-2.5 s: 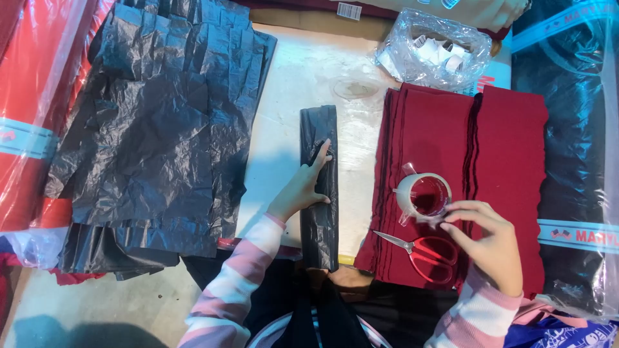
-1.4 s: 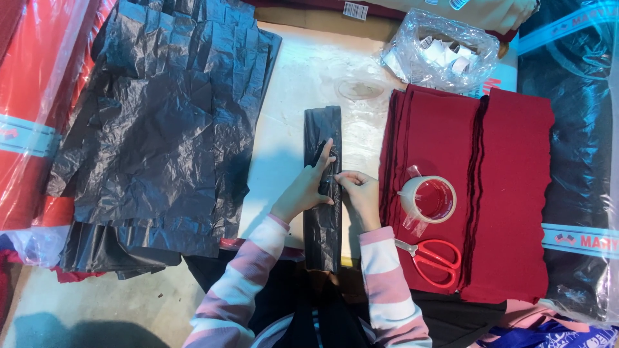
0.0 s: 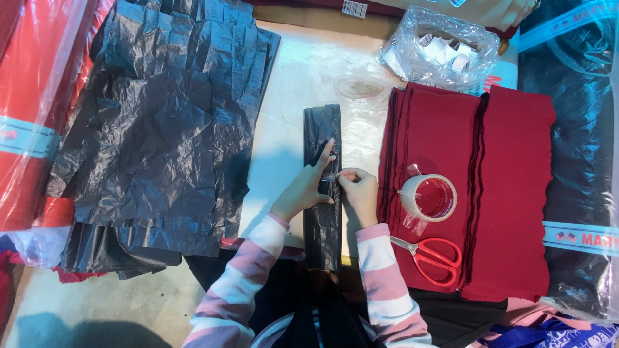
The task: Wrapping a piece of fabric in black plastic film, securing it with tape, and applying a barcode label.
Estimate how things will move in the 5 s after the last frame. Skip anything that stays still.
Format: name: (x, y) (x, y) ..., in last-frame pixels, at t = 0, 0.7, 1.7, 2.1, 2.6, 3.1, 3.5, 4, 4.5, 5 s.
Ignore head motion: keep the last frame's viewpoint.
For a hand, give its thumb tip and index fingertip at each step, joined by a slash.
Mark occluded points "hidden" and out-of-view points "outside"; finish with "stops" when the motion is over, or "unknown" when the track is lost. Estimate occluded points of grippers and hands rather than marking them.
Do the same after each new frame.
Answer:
clear plastic bag of white labels: (440, 52) (440, 52) (440, 52) (440, 52) (440, 52) (440, 52) (440, 52) (442, 49) (471, 45) (565, 133)
left hand: (336, 202)/(332, 141) (336, 203)/(333, 141) (328, 176)/(338, 159) (326, 177)/(326, 178) (337, 193)/(333, 183) (336, 200)/(334, 180) (350, 212)/(337, 177) stops
right hand: (338, 175)/(340, 173) (336, 176)/(352, 170) (335, 177)/(337, 174) (335, 176)/(337, 174) (337, 178)/(337, 174) (341, 189)/(340, 181) (423, 215)/(414, 209) (471, 86)/(468, 79) (525, 42)/(522, 44) (612, 181)/(608, 184)

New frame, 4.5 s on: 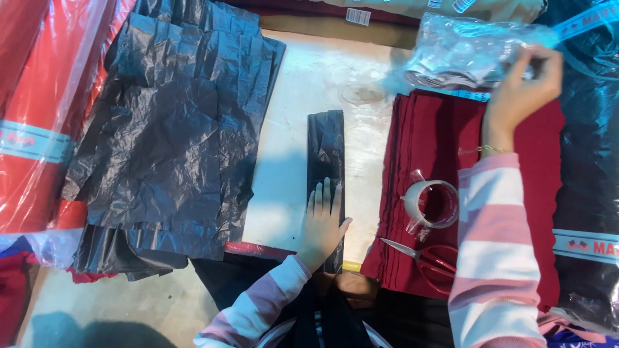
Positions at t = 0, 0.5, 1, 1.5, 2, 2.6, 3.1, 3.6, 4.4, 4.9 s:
black plastic-wrapped fabric package: (326, 190) (326, 190) (326, 190) (327, 190) (325, 192) (326, 192) (321, 193) (322, 216) (318, 187) (278, 169)
clear plastic bag of white labels: (472, 53) (571, 141) (537, 201) stops
left hand: (353, 218)/(339, 185) (351, 219)/(338, 185) (350, 219)/(337, 186) (328, 202)/(328, 185) (322, 196)/(327, 184) (308, 208)/(312, 188) (320, 202)/(311, 194) (305, 218)/(305, 206) (297, 225)/(297, 195) (266, 172)/(253, 162)
right hand: (526, 50)/(523, 52) outside/(617, 193) (534, 242)/(542, 242) (492, 261)/(502, 234) (331, 205)/(333, 192) (353, 223)/(341, 204) (336, 213)/(342, 189) (338, 192)/(336, 187) (337, 191)/(343, 185) (360, 214)/(357, 211)

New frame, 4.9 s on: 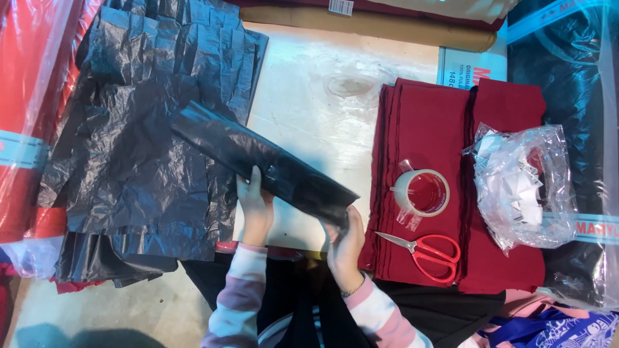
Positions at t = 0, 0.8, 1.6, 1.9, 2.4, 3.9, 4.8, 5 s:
black plastic-wrapped fabric package: (266, 164) (329, 200) (326, 208) (328, 210) (327, 210) (324, 214) stops
left hand: (254, 168)/(241, 158) (328, 223)/(303, 194) (307, 200)/(298, 184) (330, 166)/(318, 153) (331, 161)/(316, 145) (339, 171)/(341, 156) (331, 156)/(327, 128) (337, 161)/(330, 130)
right hand: (351, 206)/(347, 203) (340, 194)/(346, 180) (342, 175)/(351, 160) (344, 166)/(355, 153) (345, 163)/(354, 160) (344, 171)/(345, 166) (337, 174)/(337, 163) (347, 172)/(346, 165)

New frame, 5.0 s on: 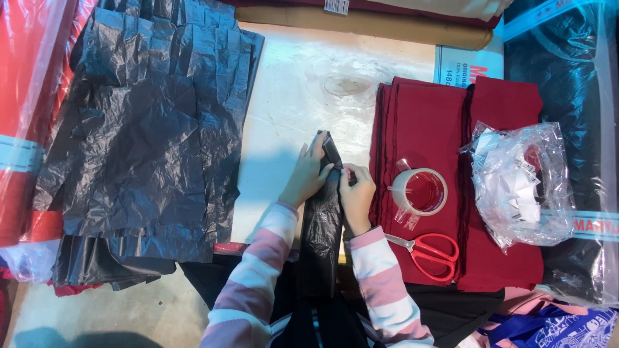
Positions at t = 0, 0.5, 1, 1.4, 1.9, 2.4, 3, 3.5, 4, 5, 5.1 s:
left hand: (334, 161)/(327, 130) (332, 159)/(339, 140) (329, 150)/(337, 133) (322, 141)/(314, 122) (323, 156)/(312, 155) (324, 159)/(314, 156) (319, 163)/(314, 162) (313, 158)/(311, 157) (319, 166)/(306, 153) (315, 246)/(290, 226) (315, 253)/(287, 228)
right hand: (344, 171)/(344, 165) (332, 174)/(330, 170) (332, 175)/(328, 163) (333, 169)/(324, 154) (331, 158)/(325, 151) (330, 154)/(326, 147) (322, 140)/(327, 141) (329, 147)/(327, 145) (321, 142)/(312, 139) (324, 136)/(318, 136) (323, 136)/(318, 136)

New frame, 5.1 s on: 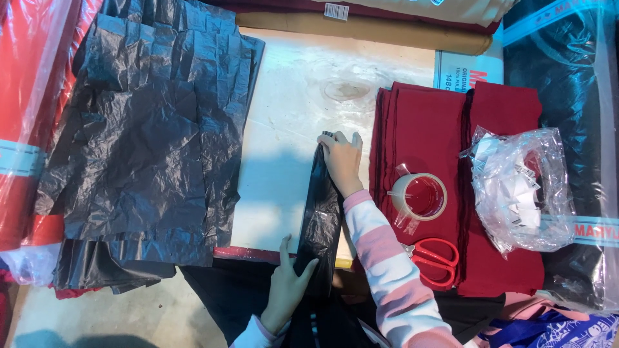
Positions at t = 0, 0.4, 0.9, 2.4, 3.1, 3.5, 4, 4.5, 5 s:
black plastic-wrapped fabric package: (322, 217) (322, 218) (310, 212) (278, 214) stops
left hand: (316, 258)/(288, 234) (313, 244)/(282, 223) (292, 233)/(274, 212) (339, 197)/(331, 181) (334, 195)/(327, 180) (335, 196)/(328, 180) (330, 190)/(326, 181) (330, 192)/(327, 173) (329, 191)/(325, 179)
right hand: (325, 141)/(319, 141) (326, 141)/(320, 141) (331, 139)/(329, 138) (332, 166)/(327, 160) (335, 167)/(333, 160) (334, 168)/(335, 157) (336, 170)/(330, 173) (340, 172)/(331, 175) (326, 221)/(327, 222)

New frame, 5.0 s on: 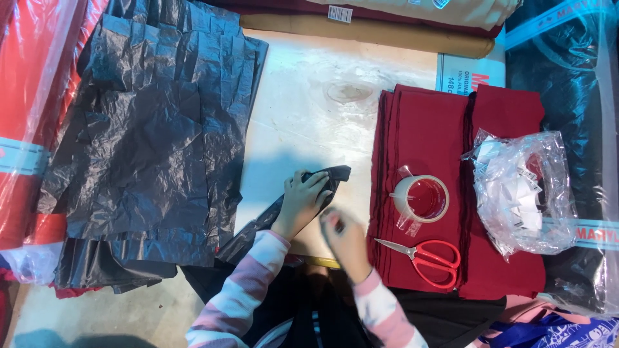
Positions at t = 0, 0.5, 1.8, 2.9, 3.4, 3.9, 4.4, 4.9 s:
black plastic-wrapped fabric package: (276, 214) (276, 214) (334, 236) stops
left hand: (330, 192)/(327, 179) (329, 191)/(326, 177) (324, 184)/(320, 169) (321, 172)/(315, 175) (323, 177)/(325, 170) (325, 180)/(325, 168) (324, 194)/(331, 181) (326, 197)/(331, 182)
right hand: (327, 221)/(328, 222) (270, 262)/(267, 273) (342, 219)/(342, 208) (331, 184)/(324, 176) (334, 172)/(327, 168) (330, 165)/(332, 162) (328, 165)/(331, 151) (326, 169)/(331, 158)

